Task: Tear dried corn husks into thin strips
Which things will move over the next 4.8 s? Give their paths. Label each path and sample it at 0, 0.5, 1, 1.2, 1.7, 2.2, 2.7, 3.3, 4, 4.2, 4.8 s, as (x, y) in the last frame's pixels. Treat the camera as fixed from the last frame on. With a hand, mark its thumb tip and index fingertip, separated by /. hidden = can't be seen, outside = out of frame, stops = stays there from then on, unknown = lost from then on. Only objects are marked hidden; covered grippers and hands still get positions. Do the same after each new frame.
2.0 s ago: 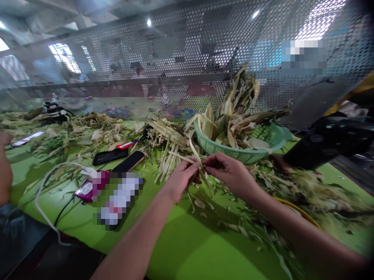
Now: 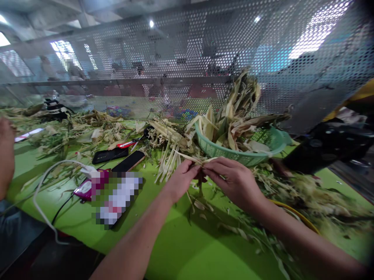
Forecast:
small bunch of pale corn husk strips: (199, 163) (201, 164) (203, 166) (205, 166) (207, 167) (196, 163) (192, 160) (194, 161) (196, 161) (196, 161) (199, 165)
left hand: (204, 165)/(206, 165) (200, 164)/(199, 166) (204, 165)/(208, 172) (207, 167)/(208, 175) (209, 173)/(208, 180) (198, 161)/(202, 165) (193, 158)/(197, 158) (196, 160)/(200, 159) (197, 162)/(200, 164) (197, 161)/(199, 166) (203, 165)/(205, 168)
right hand: (208, 170)/(202, 170) (205, 168)/(207, 176) (209, 166)/(207, 163) (209, 165)/(208, 165) (208, 163)/(206, 164) (202, 167)/(207, 173) (207, 168)/(206, 167) (199, 175)/(196, 170) (204, 168)/(203, 168) (204, 167)/(204, 167) (206, 163)/(205, 165)

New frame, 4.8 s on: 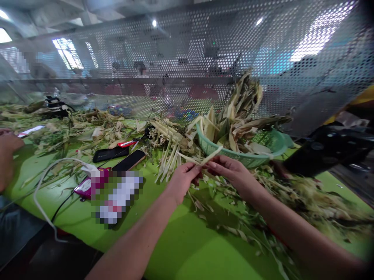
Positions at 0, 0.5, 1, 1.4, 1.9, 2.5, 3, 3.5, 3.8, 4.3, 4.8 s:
small bunch of pale corn husk strips: (200, 166) (193, 160) (194, 162) (193, 163) (203, 163) (199, 164) (201, 166) (205, 167) (200, 163) (200, 164) (199, 170)
left hand: (204, 166)/(206, 169) (193, 161)/(198, 159) (198, 162)/(199, 161) (199, 164)/(198, 162) (205, 166)/(208, 168) (200, 165)/(199, 167) (205, 167)/(204, 174) (212, 171)/(214, 171) (201, 164)/(203, 168) (200, 167)/(202, 173) (202, 178)/(205, 178)
right hand: (208, 164)/(206, 166) (211, 166)/(208, 160) (193, 191)/(187, 191) (193, 193)/(189, 193) (210, 163)/(210, 164) (208, 166)/(203, 156) (209, 171)/(204, 172) (210, 167)/(211, 169) (206, 169)/(206, 170) (208, 167)/(206, 165) (203, 172)/(204, 172)

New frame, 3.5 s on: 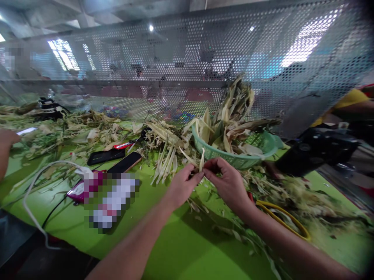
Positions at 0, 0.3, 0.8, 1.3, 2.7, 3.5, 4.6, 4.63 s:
small bunch of pale corn husk strips: (199, 168) (194, 165) (195, 165) (193, 172) (197, 168) (196, 167) (192, 172) (192, 172)
left hand: (206, 172)/(208, 172) (195, 165)/(198, 169) (195, 168)/(197, 175) (197, 179)/(199, 179) (204, 174)/(204, 173) (201, 170)/(198, 175) (197, 179)/(195, 177) (197, 179)/(195, 177)
right hand: (204, 169)/(206, 170) (200, 170)/(200, 171) (202, 168)/(201, 166) (198, 173)/(198, 174) (200, 169)/(198, 167) (203, 167)/(202, 164) (200, 175)/(194, 172) (200, 175)/(194, 172)

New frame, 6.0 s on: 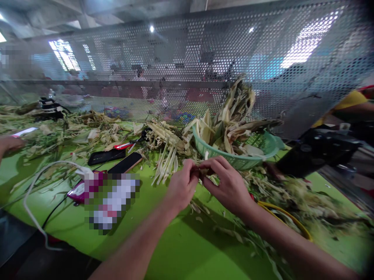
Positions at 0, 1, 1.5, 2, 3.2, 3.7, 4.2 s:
left hand: (198, 172)/(198, 174) (199, 173)/(202, 180) (197, 174)/(202, 180) (191, 170)/(199, 175) (200, 178)/(207, 183) (193, 171)/(199, 172) (197, 166)/(197, 172)
right hand: (205, 175)/(200, 168) (202, 177)/(201, 172) (203, 177)/(202, 172) (204, 169)/(201, 168) (209, 160)/(211, 164) (200, 171)/(203, 179) (204, 170)/(210, 177)

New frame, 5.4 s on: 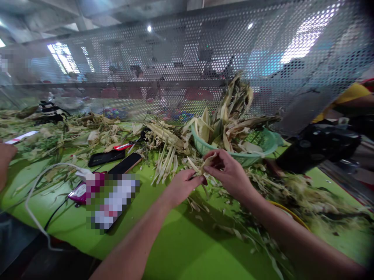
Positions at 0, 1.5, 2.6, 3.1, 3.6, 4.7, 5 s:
small bunch of pale corn husk strips: (200, 170) (192, 162) (193, 166) (196, 166) (201, 167) (210, 169) (210, 168)
left hand: (205, 176)/(207, 182) (194, 162)/(197, 159) (192, 161)/(198, 162) (198, 166)/(197, 171) (203, 170)/(207, 168) (211, 178)/(216, 183) (212, 178)/(216, 185)
right hand: (204, 165)/(205, 158) (197, 173)/(198, 174) (200, 168)/(200, 168) (203, 166)/(205, 170) (204, 164)/(203, 166) (204, 166)/(208, 167) (204, 163)/(208, 163)

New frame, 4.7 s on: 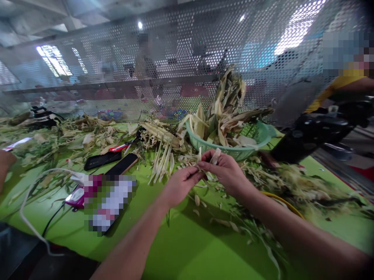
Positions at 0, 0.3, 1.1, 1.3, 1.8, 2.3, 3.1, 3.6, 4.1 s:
small bunch of pale corn husk strips: (204, 165) (204, 164) (190, 164) (186, 161) (187, 161) (186, 162) (196, 162) (201, 162) (197, 163)
left hand: (205, 173)/(210, 179) (205, 174)/(210, 180) (192, 164)/(192, 163) (188, 161)/(186, 161) (187, 161)/(186, 159) (186, 159)/(186, 161) (197, 168)/(195, 164) (199, 168)/(202, 169) (198, 170)/(198, 169)
right hand: (197, 162)/(202, 163) (198, 159)/(202, 159) (194, 162)/(199, 168) (200, 158)/(200, 152) (193, 168)/(196, 171) (196, 162)/(198, 165) (196, 162)/(197, 164) (201, 157)/(203, 161) (194, 163)/(197, 166)

